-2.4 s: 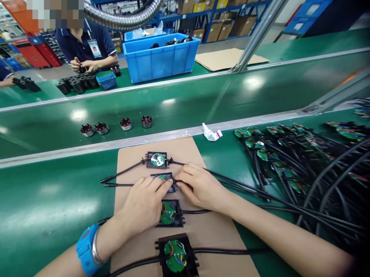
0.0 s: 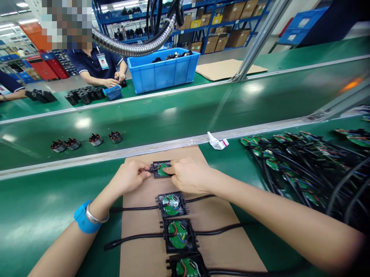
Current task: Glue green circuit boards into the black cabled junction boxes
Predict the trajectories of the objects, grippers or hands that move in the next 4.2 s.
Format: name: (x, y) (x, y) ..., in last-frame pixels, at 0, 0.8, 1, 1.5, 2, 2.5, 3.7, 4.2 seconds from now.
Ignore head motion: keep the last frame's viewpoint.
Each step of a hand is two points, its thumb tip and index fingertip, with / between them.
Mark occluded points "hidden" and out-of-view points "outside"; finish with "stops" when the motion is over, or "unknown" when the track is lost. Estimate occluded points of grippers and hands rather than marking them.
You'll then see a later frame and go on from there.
black cabled junction box with board: (162, 169) (164, 179) (164, 181) (165, 180) (165, 180) (167, 177) (165, 183) (159, 182)
left hand: (149, 173)/(150, 175) (147, 184)/(150, 185) (145, 189)/(156, 175) (156, 189)/(162, 182) (158, 191)/(168, 189) (161, 190)/(167, 187) (151, 184)/(166, 176) (148, 182)/(149, 185)
right hand: (174, 176)/(166, 174) (176, 188)/(169, 185) (176, 190)/(168, 184) (185, 185)/(167, 174) (177, 179)/(179, 183) (179, 182)/(177, 185) (178, 176)/(174, 179) (154, 188)/(156, 190)

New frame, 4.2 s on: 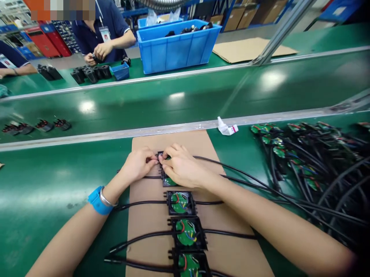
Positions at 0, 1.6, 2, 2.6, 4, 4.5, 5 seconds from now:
bunch of black cabled junction boxes: (180, 204) (146, 148) (120, 135) (89, 119) stops
left hand: (155, 160)/(156, 163) (124, 146)/(123, 146) unknown
right hand: (162, 164)/(162, 167) (339, 125)/(319, 120) unknown

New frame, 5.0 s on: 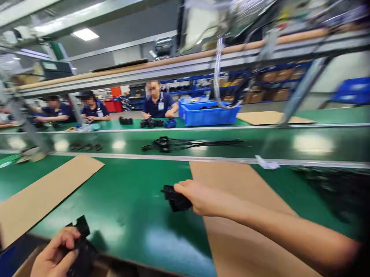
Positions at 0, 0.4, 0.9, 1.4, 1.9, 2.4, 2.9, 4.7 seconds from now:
black plastic housing: hidden (222, 169) (249, 186) (249, 186) (244, 177) (233, 171) (230, 182) hidden
black plastic housing: hidden hidden hidden (273, 203) (240, 189) (237, 186) (241, 199) hidden
black plastic housing: hidden hidden (248, 207) (259, 207) (255, 206) (257, 209) (267, 213) (267, 213)
black plastic housing: (177, 198) (253, 203) (263, 230) (298, 234) (278, 241) (262, 233) (274, 231) (274, 231)
black plastic housing: hidden (202, 165) (198, 169) (210, 179) (209, 180) (209, 180) (205, 179) hidden
right hand: (194, 204)/(181, 201) (277, 222)/(249, 203) (273, 258)/(260, 228) (287, 215)/(275, 201) (249, 182)/(252, 182) (239, 179)/(238, 181) (240, 193)/(235, 189) unknown

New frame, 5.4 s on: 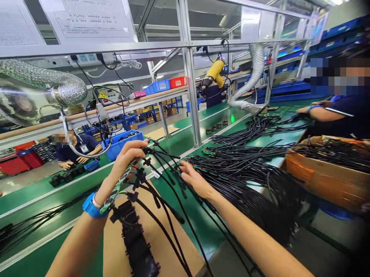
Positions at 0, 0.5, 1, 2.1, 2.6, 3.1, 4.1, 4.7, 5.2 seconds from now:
green circuit board with cables: hidden hidden hidden hidden hidden (97, 200) (128, 213) (124, 204) (123, 203)
green circuit board with cables: hidden hidden hidden hidden hidden (106, 207) (134, 226) (134, 226) (129, 221)
green circuit board with cables: (160, 157) (111, 181) (118, 163) (93, 180) (102, 196) (111, 211) (137, 239) stops
green circuit board with cables: hidden hidden hidden hidden hidden (116, 218) (138, 250) stops
green circuit board with cables: hidden hidden hidden hidden hidden (127, 227) (141, 266) stops
right hand: (185, 173)/(181, 161) (180, 178)/(177, 163) (136, 138)/(141, 138) (110, 180)/(121, 180) unknown

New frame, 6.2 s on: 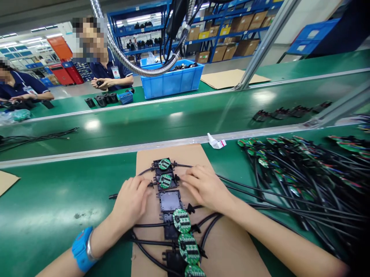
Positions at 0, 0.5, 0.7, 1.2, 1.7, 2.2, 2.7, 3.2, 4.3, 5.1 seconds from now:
green circuit board with cables: (182, 221) (178, 214) (172, 198) stops
green circuit board with cables: (189, 249) (189, 249) (189, 249) (189, 249) (189, 249) (192, 260) (177, 235) (177, 230) stops
green circuit board with cables: (195, 272) (195, 272) (195, 272) (195, 272) (195, 272) (195, 272) (195, 272) outside (167, 268) (183, 261)
left hand: (149, 192)/(152, 189) (150, 212)/(156, 214) (149, 204)/(156, 202) (150, 203)/(157, 202) (149, 202)/(155, 201) (161, 250)/(169, 253) (151, 226)/(156, 227) (146, 266)/(156, 265) (128, 262)/(132, 268) (154, 205)/(151, 213)
right hand: (185, 185)/(181, 183) (190, 232)/(184, 205) (197, 203)/(195, 207) (200, 195)/(195, 202) (195, 193)/(190, 198) (195, 269)/(194, 256) (199, 228)/(196, 231) (208, 240)/(201, 246) (198, 256)/(192, 261) (211, 138)/(212, 135)

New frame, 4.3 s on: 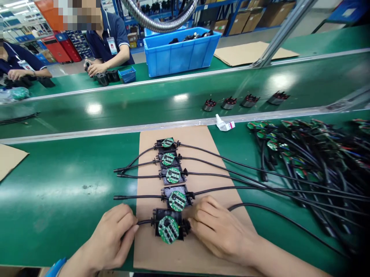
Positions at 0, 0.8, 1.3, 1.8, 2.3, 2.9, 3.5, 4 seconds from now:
white glue tube: (224, 125) (225, 118) (191, 138) (174, 143) (178, 152) (175, 146) (172, 144) (176, 141)
green circuit board with cables: (168, 229) (183, 224) hidden hidden hidden hidden hidden hidden
left hand: (133, 224)/(137, 228) (158, 179)/(155, 186) unknown
right hand: (196, 222)/(191, 226) (220, 117)/(221, 115) (176, 152)/(184, 135) (174, 150)/(181, 151) (177, 147)/(182, 156) (179, 151)/(186, 150) (182, 150)/(179, 154) (178, 144)/(173, 137)

